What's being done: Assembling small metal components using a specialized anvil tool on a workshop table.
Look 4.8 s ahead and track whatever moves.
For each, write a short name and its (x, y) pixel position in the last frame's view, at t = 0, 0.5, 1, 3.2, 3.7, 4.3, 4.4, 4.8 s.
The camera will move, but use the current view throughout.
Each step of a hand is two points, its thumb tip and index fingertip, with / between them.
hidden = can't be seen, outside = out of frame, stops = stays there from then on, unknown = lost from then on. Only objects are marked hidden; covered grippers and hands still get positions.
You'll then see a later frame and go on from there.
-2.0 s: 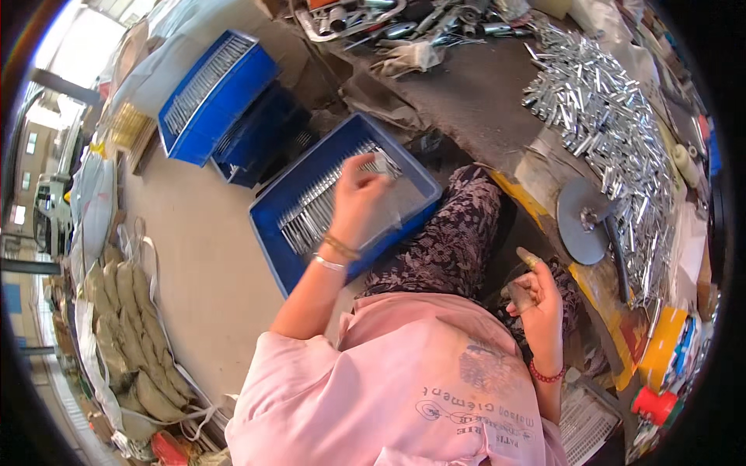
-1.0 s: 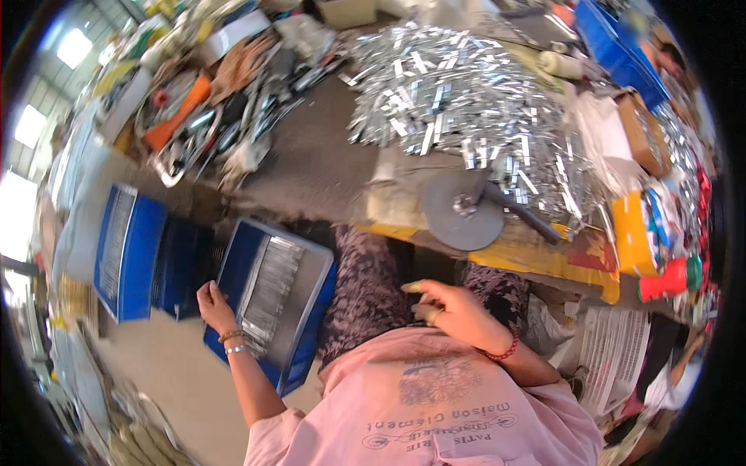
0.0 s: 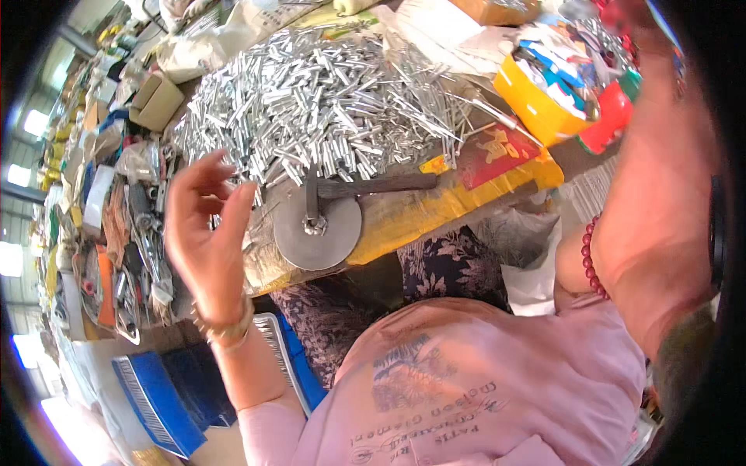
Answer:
short silver tube: hidden hidden hidden hidden hidden (264, 185) (259, 191) (301, 252)
left hand: (225, 202)/(199, 170) (35, 309)/(30, 243) (96, 422)/(64, 358) (150, 442)/(147, 448) (241, 218)/(237, 201) (262, 200)/(254, 194) (261, 214)/(250, 207) (308, 266)/(302, 254)
right hand: (660, 273)/(671, 210) (528, 395)/(569, 332) (565, 378)/(608, 332) unknown

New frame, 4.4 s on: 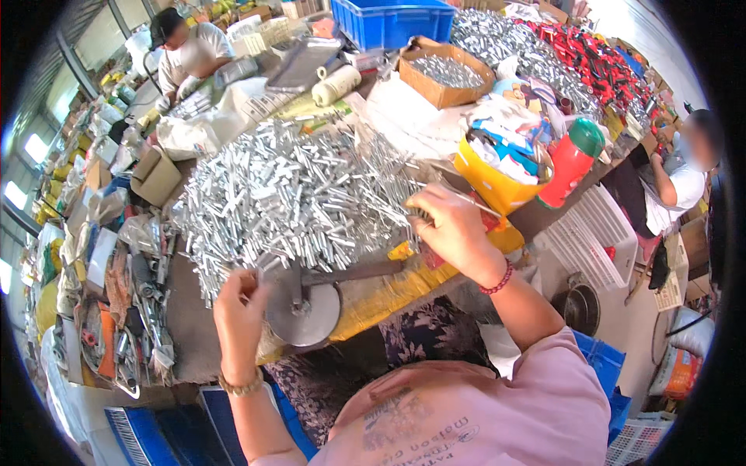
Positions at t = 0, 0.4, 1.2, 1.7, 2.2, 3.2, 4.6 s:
short silver tube: (265, 269) (302, 326) (301, 320) (308, 334) stops
thin metal rod: hidden (390, 200) (318, 312) (320, 329) (318, 320) (321, 327) (316, 328)
left hand: (266, 289)/(257, 282) (307, 338)/(302, 328) (299, 328)/(292, 322) (299, 341)/(294, 333) (301, 338)/(295, 329) (305, 342)/(298, 334) (299, 343)/(295, 335)
right hand: (414, 221)/(411, 208) (404, 219)/(398, 206) (326, 318)/(318, 302) (334, 329)/(334, 323) (341, 321)/(335, 317) (333, 321)/(327, 318) (319, 316)/(315, 310)

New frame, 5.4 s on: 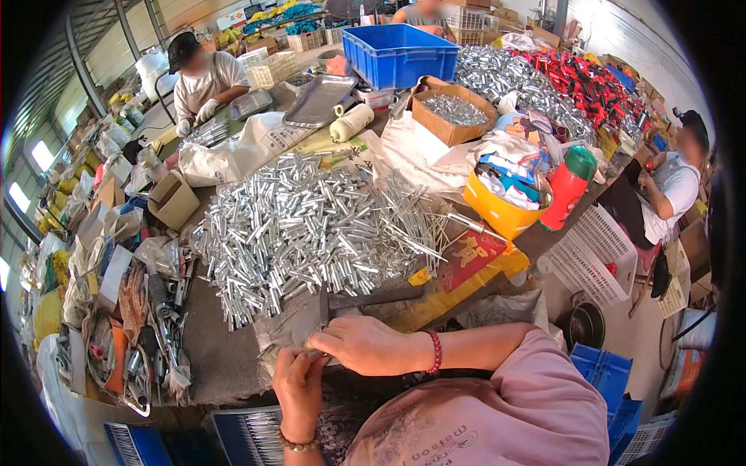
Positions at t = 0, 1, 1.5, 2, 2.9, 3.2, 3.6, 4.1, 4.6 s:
dark metal hammer: (364, 299) (343, 303) (345, 347) (341, 309) (355, 310) stops
short silver tube: (323, 353) (330, 350) (328, 354) (331, 352) (328, 365) (270, 400) outside hidden hidden
thin metal rod: hidden (353, 337) (345, 349) (352, 340) (354, 384) (305, 413) outside hidden hidden
left hand: (322, 361)/(318, 356) (326, 358)/(320, 350) (326, 360)/(322, 351) (326, 362)/(322, 351) (337, 375)/(308, 357) (279, 408)/(258, 400) outside outside (213, 434)/(213, 429)
right hand: (332, 355)/(314, 341) (370, 306)/(353, 296) (381, 346)/(345, 340) (367, 321)/(347, 312) (372, 396)/(359, 382) (377, 382)/(356, 369) (378, 383)/(361, 378) (381, 383)/(367, 379) (404, 368)/(394, 360)

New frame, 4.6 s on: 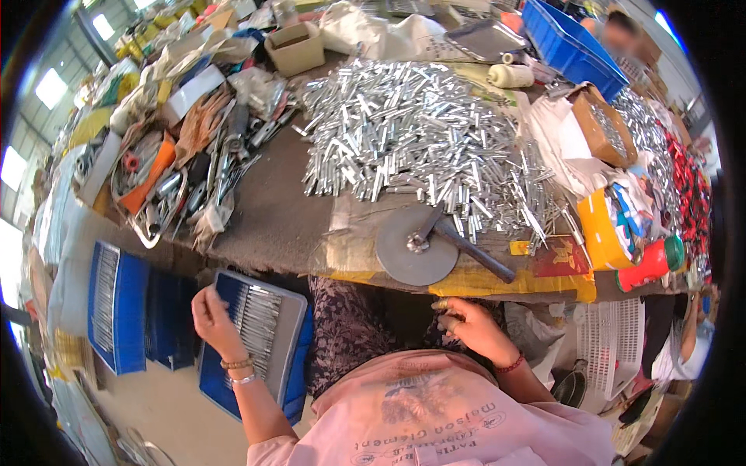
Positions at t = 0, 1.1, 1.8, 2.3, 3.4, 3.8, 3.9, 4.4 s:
short silver tube: hidden (353, 173) (376, 188) (403, 257) (398, 261) (400, 260) (402, 260) (390, 266)
thin metal rod: hidden hidden (525, 207) (459, 255) (416, 261) stops
left hand: (212, 291)/(214, 286) (365, 182)/(354, 175) (375, 199)/(366, 189) (396, 263)/(394, 255) (390, 269)/(390, 256) (389, 269)/(389, 257) (390, 268)/(390, 256) (379, 273)/(382, 261)
right hand: (441, 321)/(435, 308) (443, 342)/(433, 328) (523, 224)/(527, 220) (468, 264)/(470, 251) (437, 272)/(442, 268) (436, 271)/(441, 269) (436, 271)/(442, 269) (456, 259)/(459, 256)

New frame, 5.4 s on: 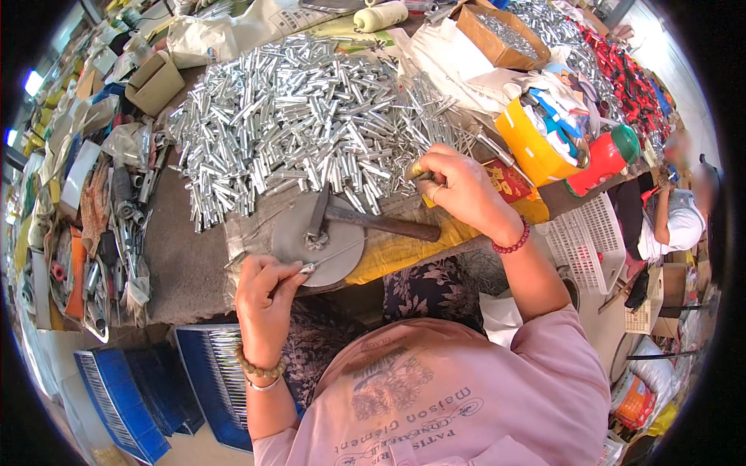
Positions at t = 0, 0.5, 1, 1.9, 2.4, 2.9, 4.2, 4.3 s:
dark metal hammer: (367, 220) (367, 220) (367, 220) (367, 220) (367, 220) (367, 220) (337, 258) (339, 256)
right hand: (422, 190)/(421, 179) (404, 200)/(408, 194) (345, 245)/(333, 235) (321, 254)/(283, 229) (313, 279)/(278, 254) (333, 261)/(299, 241) (382, 267)/(344, 253) (378, 265)/(341, 250)

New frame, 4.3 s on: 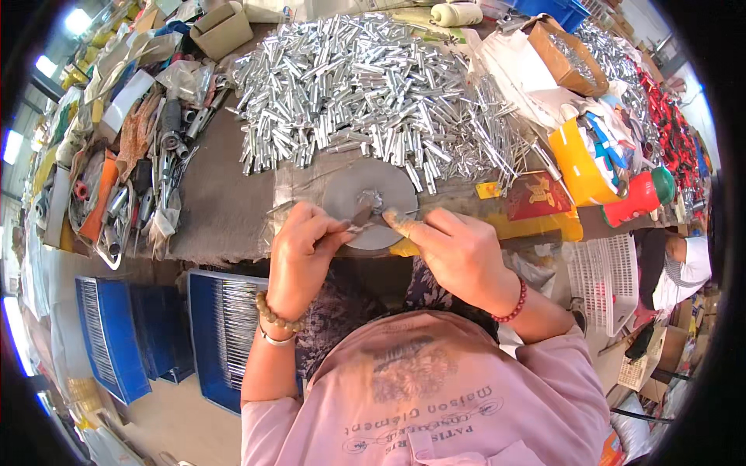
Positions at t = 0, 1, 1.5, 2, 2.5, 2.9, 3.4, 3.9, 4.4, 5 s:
dark metal hammer: (393, 219) (405, 199) stops
short silver tube: (352, 228) (345, 246) (221, 320) (237, 373) hidden hidden hidden hidden hidden hidden
thin metal rod: (375, 226) (368, 281) (242, 329) (255, 380) hidden hidden hidden hidden hidden hidden
short silver tube: hidden hidden hidden hidden hidden hidden (304, 149) (286, 167) (337, 206) (347, 228)
left hand: (345, 236)/(341, 227) (347, 265)/(318, 229) (232, 326)/(216, 319) (234, 366)/(225, 364) (198, 353)/(202, 353) (229, 235)/(224, 228) (307, 157)/(294, 146) (293, 175)/(286, 167) (333, 211)/(330, 199) (333, 231)/(334, 219)
right hand: (424, 240)/(395, 214) (379, 308)/(372, 290) (387, 290)/(369, 265) (380, 291)/(365, 276) (385, 287)/(370, 275) (370, 305)/(357, 288) (381, 303)/(370, 283) (393, 303)/(381, 285) (500, 161)/(501, 151) (480, 145)/(475, 135)

